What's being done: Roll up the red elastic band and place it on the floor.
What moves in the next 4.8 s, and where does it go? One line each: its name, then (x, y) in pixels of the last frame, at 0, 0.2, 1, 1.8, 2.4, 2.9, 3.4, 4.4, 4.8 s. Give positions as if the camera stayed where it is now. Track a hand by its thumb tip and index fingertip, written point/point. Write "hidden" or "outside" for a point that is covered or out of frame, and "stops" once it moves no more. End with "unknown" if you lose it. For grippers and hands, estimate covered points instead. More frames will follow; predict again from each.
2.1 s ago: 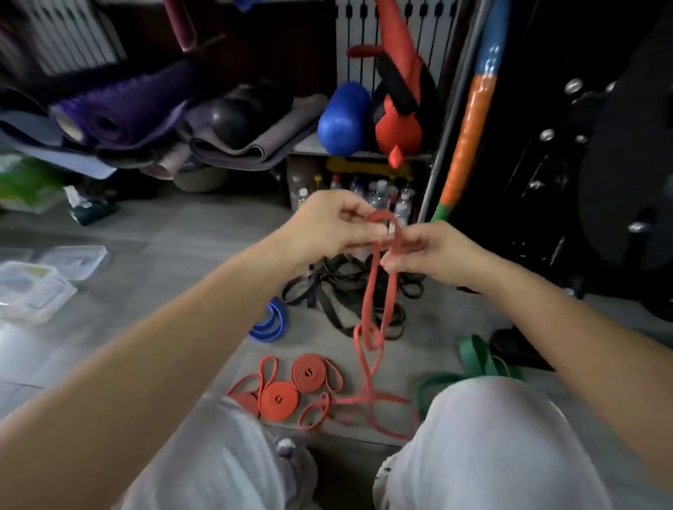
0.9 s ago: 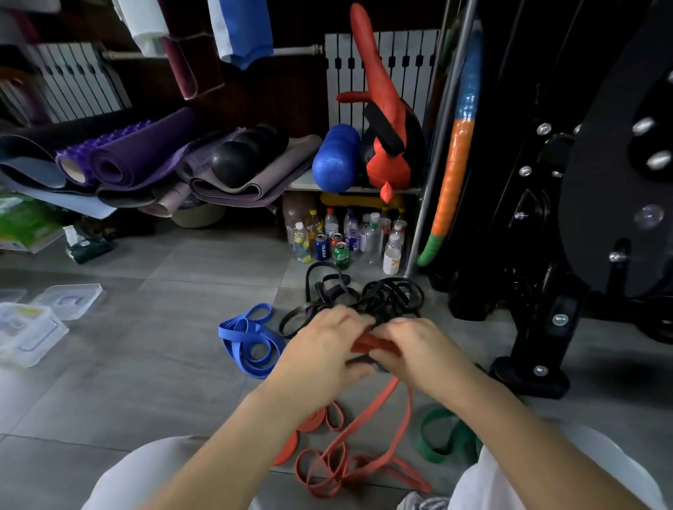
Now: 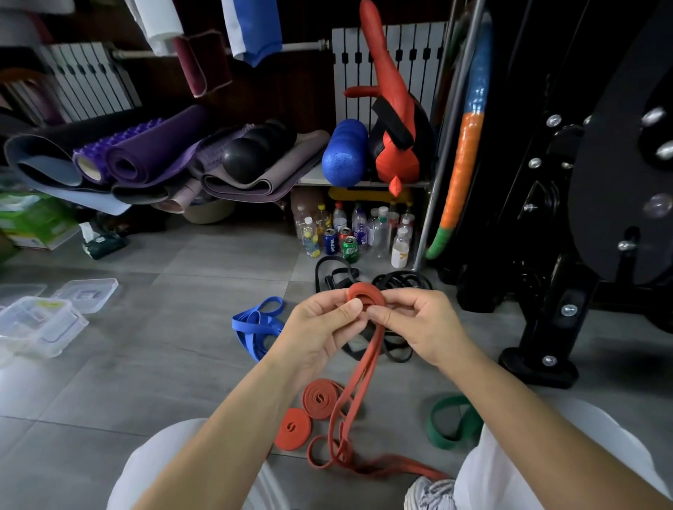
red elastic band: (365, 298) (368, 330) (361, 324) (361, 327) (362, 321) (360, 317) (361, 316) (361, 319) (360, 323)
left hand: (361, 304)/(370, 293) (365, 331)/(364, 308) (361, 329)/(366, 325) (359, 328)/(364, 321) (354, 321)/(355, 299) (359, 321)/(363, 309) (357, 319)/(355, 303) (358, 323)/(357, 295) (359, 319)/(368, 309)
right hand: (366, 314)/(364, 298) (367, 338)/(364, 332) (365, 331)/(363, 317) (363, 338)/(362, 331) (367, 330)/(359, 323) stops

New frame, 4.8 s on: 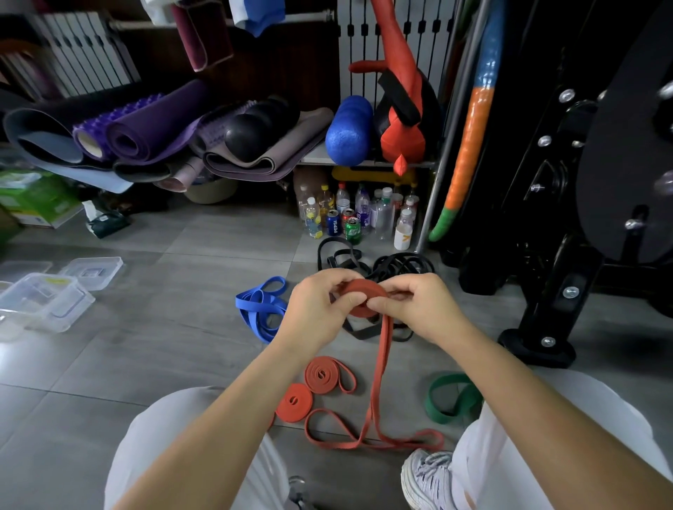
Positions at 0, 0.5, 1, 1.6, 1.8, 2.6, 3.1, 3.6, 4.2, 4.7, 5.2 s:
red elastic band: (363, 297) (364, 286) (361, 304) (359, 282) (362, 304) (361, 302) (359, 287) (361, 301) (363, 302) (358, 287) (359, 298)
left hand: (361, 293)/(371, 283) (355, 288)/(354, 274) (361, 301)/(370, 293) (353, 283)/(353, 268) (367, 305)/(368, 278) (355, 301)/(361, 289) (351, 288)/(353, 274) (357, 298)/(363, 286) (365, 308)/(370, 269) (349, 280)/(352, 266) (360, 304)/(356, 257)
right hand: (366, 305)/(365, 295) (372, 296)/(370, 282) (364, 312)/(362, 296) (369, 298)/(368, 284) (367, 316)/(365, 303) (367, 310)/(365, 297) (367, 301)/(368, 287) (367, 305)/(366, 292) (369, 310)/(373, 308) (371, 303)/(374, 291) (369, 312)/(371, 308)

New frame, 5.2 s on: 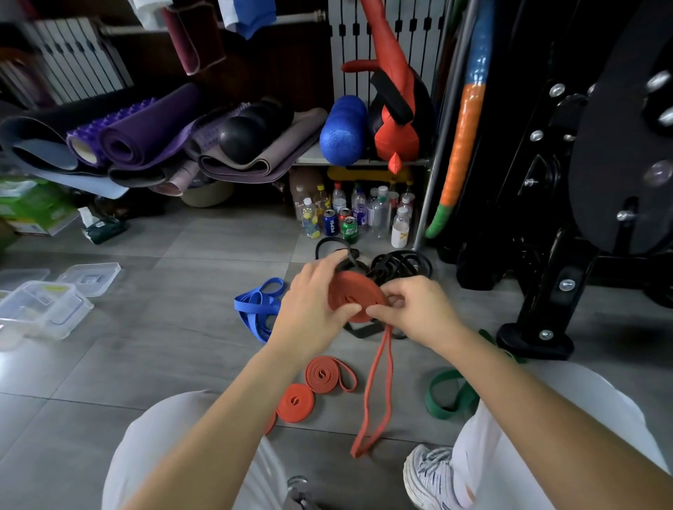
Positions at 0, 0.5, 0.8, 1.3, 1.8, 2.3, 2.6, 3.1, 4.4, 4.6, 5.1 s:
red elastic band: (355, 297) (354, 295) (346, 287) (350, 275) (359, 320) (356, 304) (349, 288) (365, 313) (352, 299) (347, 297) (363, 318)
left hand: (356, 302)/(351, 256) (347, 287)/(350, 273) (338, 279)/(338, 264) (332, 274)/(328, 264) (361, 298)/(364, 281) (350, 290)/(355, 281) (334, 274)/(337, 261) (349, 299)/(367, 279) (339, 278)/(348, 270) (334, 274)/(342, 266) (352, 310)/(359, 293)
right hand: (366, 310)/(367, 306) (364, 298)/(364, 289) (362, 297)/(365, 288) (369, 290)/(370, 277) (367, 318)/(365, 310) (363, 305)/(362, 292) (366, 299)/(367, 285) (365, 311)/(366, 300) (365, 304)/(368, 290) (364, 302)/(367, 289) (362, 316)/(365, 303)

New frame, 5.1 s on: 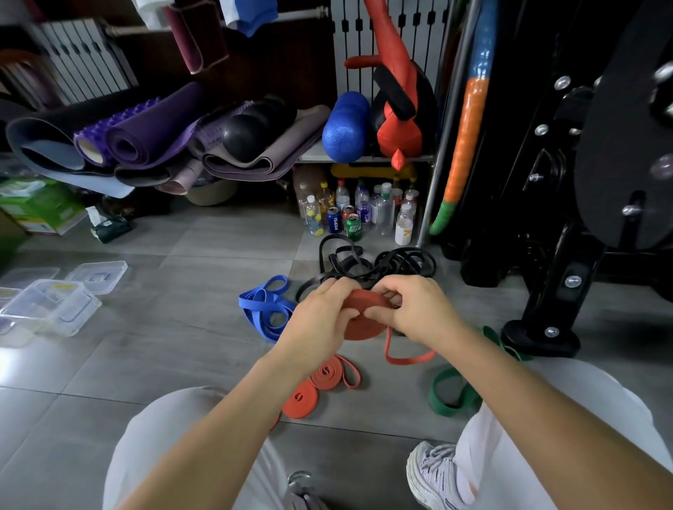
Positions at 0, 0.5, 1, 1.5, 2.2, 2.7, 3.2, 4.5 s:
red elastic band: (364, 314) (349, 284) (368, 309) (355, 294) (366, 315) (351, 290) (367, 324) (345, 288)
left hand: (352, 306)/(360, 289) (337, 275)/(335, 262) (354, 316)/(371, 274) (346, 289)/(351, 254) (354, 308)/(366, 273) (339, 281)/(337, 260) (367, 316)/(367, 299) (327, 272)/(330, 259)
right hand: (363, 313)/(365, 299) (369, 292)/(371, 277) (364, 305)/(365, 293) (367, 292)/(368, 274) (367, 305)/(365, 290) (371, 293)/(372, 280) (368, 314)/(368, 308) (385, 278)/(384, 246)

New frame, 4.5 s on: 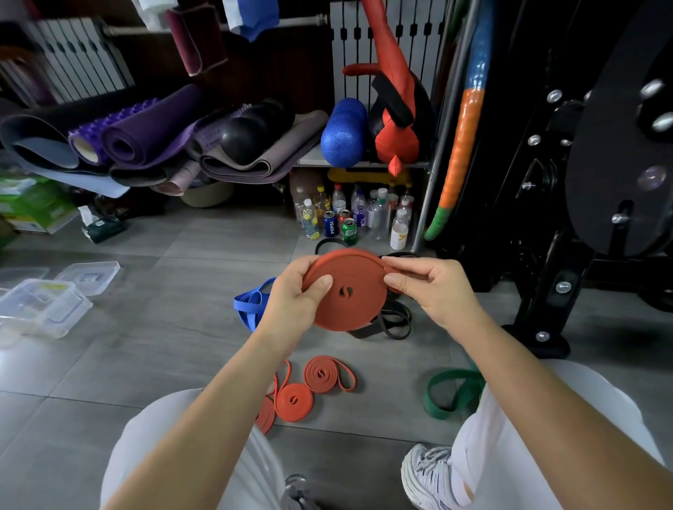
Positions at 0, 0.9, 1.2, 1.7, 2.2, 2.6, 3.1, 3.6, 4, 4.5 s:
red elastic band: (347, 289) (357, 271) (353, 266) (364, 356) (369, 363) (372, 367) (361, 373) stops
green elastic band: (453, 392) (453, 392) (453, 392) (453, 392) (453, 392) (453, 392) (453, 392) (453, 392) (453, 392) (465, 336)
left hand: (329, 273)/(333, 260) (338, 244)/(346, 241) (334, 242)/(344, 246) (347, 340)/(351, 341) (352, 374)/(350, 365) (343, 384)/(347, 367) (344, 382)/(343, 371) (342, 387)/(345, 366) (355, 382)/(356, 358) (398, 368)/(396, 341)
right hand: (386, 280)/(385, 249) (380, 264)/(397, 252) (371, 260)/(383, 251) (379, 359)/(386, 353) (382, 365)/(388, 359) (384, 366)/(390, 360) (374, 371)/(381, 367) (376, 370)/(384, 367) (405, 368)/(416, 369) (443, 371)/(449, 369)

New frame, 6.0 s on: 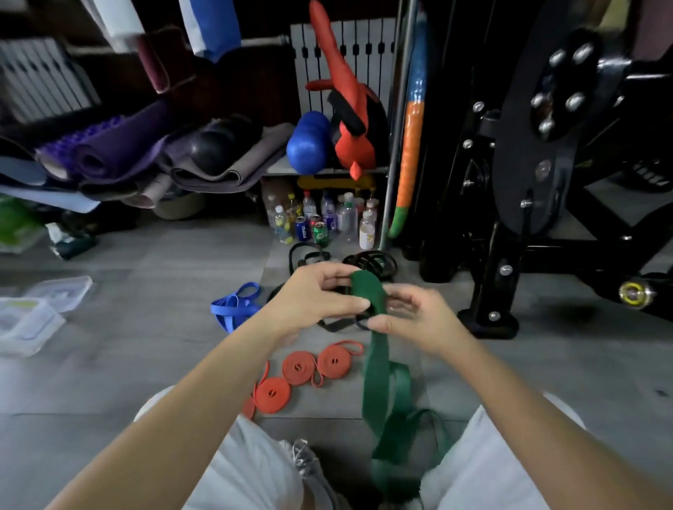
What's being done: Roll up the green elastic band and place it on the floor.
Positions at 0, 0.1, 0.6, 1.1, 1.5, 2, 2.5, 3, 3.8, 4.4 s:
green elastic band: (373, 315) (365, 321) (345, 319) (357, 340) (363, 333) (354, 332) (361, 336) (362, 345) (350, 341) (357, 337)
left hand: (365, 307)/(369, 277) (358, 316)/(360, 288) (329, 321)/(337, 291) (346, 365)/(341, 333) (352, 355)/(354, 331) (345, 348)/(347, 320) (353, 360)/(350, 329) (360, 378)/(357, 344) (355, 364)/(351, 330) (375, 361)/(366, 318)
right hand: (368, 328)/(366, 294) (354, 346)/(353, 303) (337, 354)/(337, 318) (352, 364)/(343, 331) (356, 359)/(353, 317) (340, 360)/(341, 327) (348, 365)/(346, 306) (363, 370)/(366, 335) (350, 374)/(352, 333) (346, 372)/(348, 341)

